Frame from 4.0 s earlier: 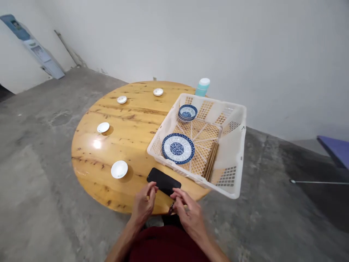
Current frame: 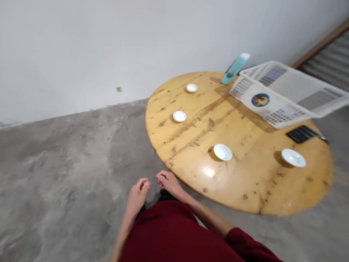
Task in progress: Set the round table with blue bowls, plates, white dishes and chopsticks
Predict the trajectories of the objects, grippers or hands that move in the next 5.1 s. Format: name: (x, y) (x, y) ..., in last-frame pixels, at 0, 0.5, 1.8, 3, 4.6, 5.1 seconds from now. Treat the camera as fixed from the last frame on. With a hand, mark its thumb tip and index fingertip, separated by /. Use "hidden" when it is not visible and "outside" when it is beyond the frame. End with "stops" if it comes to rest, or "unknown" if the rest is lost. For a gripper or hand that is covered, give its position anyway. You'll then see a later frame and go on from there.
small white dish: (191, 87) (191, 87) (191, 87) (186, 104) (171, 118) (163, 130)
left hand: (147, 182)/(149, 182) (143, 167)/(146, 169) (175, 85)/(173, 88) (183, 97)/(181, 100) (173, 110)/(171, 113) (166, 122)/(163, 124)
right hand: (158, 177)/(156, 179) (152, 170)/(150, 171) (162, 116)/(161, 121) (184, 110)/(182, 115) (169, 120)/(168, 120) (161, 132)/(160, 134)

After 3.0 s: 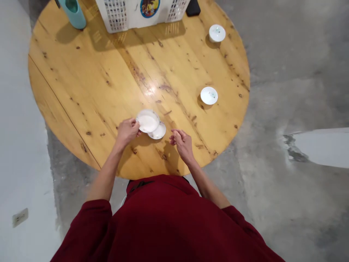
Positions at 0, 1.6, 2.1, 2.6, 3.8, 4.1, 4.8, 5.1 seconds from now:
small white dish: (147, 121) (164, 147) (185, 161) (236, 172) (221, 101) (208, 94) (199, 96) (199, 96)
left hand: (138, 123)/(139, 129) (157, 143)/(157, 145) (182, 159)/(179, 161) (238, 171)/(233, 173) (221, 99)/(218, 101) (211, 93)/(208, 95) (202, 93)/(195, 94) (201, 93)/(194, 94)
right hand: (174, 131)/(170, 132) (172, 151)/(173, 153) (196, 167)/(193, 167) (251, 179)/(242, 176) (237, 98)/(231, 101) (224, 90)/(218, 93) (214, 87)/(206, 86) (213, 86)/(206, 85)

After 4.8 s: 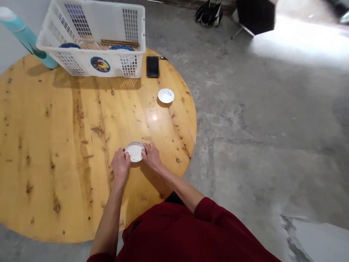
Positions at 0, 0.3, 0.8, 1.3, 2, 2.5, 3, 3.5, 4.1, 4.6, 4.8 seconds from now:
small white dish: (135, 152) (134, 152) (136, 160) (159, 182) (234, 176) (228, 141) (206, 108) (176, 93) (164, 98) stops
left hand: (126, 153)/(124, 150) (126, 152)/(124, 150) (126, 159)/(129, 160) (150, 179)/(152, 174) (229, 169)/(224, 169) (224, 135)/(221, 138) (201, 108)/(194, 108) (175, 97)/(170, 99) (164, 102)/(159, 107) stops
right hand: (144, 150)/(142, 145) (142, 149)/(142, 145) (143, 157)/(142, 161) (165, 182)/(164, 182) (243, 176)/(232, 174) (234, 141)/(228, 144) (212, 104)/(206, 109) (181, 87)/(174, 89) (167, 91)/(163, 95) stops

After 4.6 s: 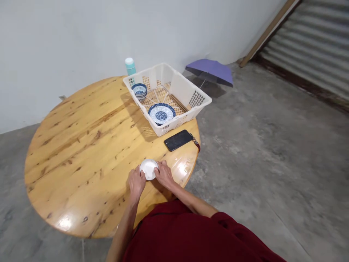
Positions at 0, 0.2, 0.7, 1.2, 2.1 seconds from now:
small white dish: (149, 170) (148, 170) (149, 170) (163, 184) (246, 172)
left hand: (141, 171)/(141, 168) (140, 171)/(139, 167) (145, 171)/(145, 168) (155, 184)/(156, 179) (243, 172)/(233, 168)
right hand: (156, 168)/(155, 165) (156, 168)/(155, 166) (153, 169)/(154, 170) (166, 183)/(166, 181) (251, 171)/(239, 167)

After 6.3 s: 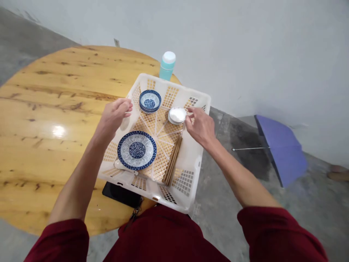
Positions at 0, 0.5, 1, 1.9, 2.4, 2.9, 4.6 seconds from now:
left hand: (129, 105)/(134, 107) (114, 154)/(106, 140) (114, 156)/(106, 141) (113, 155)/(104, 139) (113, 154)/(104, 139) (110, 154)/(102, 140) (117, 139)/(108, 126)
right hand: (187, 118)/(186, 112) (185, 173)/(180, 166) (183, 170)/(179, 163) (182, 172)/(178, 164) (181, 172)/(177, 163) (179, 172)/(175, 163) (158, 75)/(169, 67)

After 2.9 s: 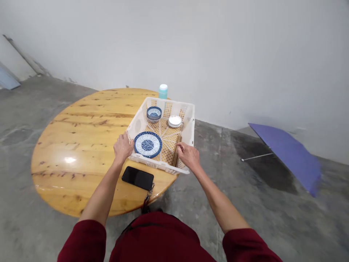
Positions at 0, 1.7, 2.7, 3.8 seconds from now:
teal water bottle: (163, 92) (163, 96) (172, 55) (149, 128)
white and teal bottle lid: (164, 87) (163, 91) (182, 32) (154, 106)
left hand: (131, 140)/(126, 132) (135, 134)/(128, 127) (135, 132)/(127, 127) (134, 146)/(131, 128)
right hand: (179, 149)/(176, 146) (159, 98)/(166, 93) (169, 51)/(173, 50) (142, 145)/(140, 131)

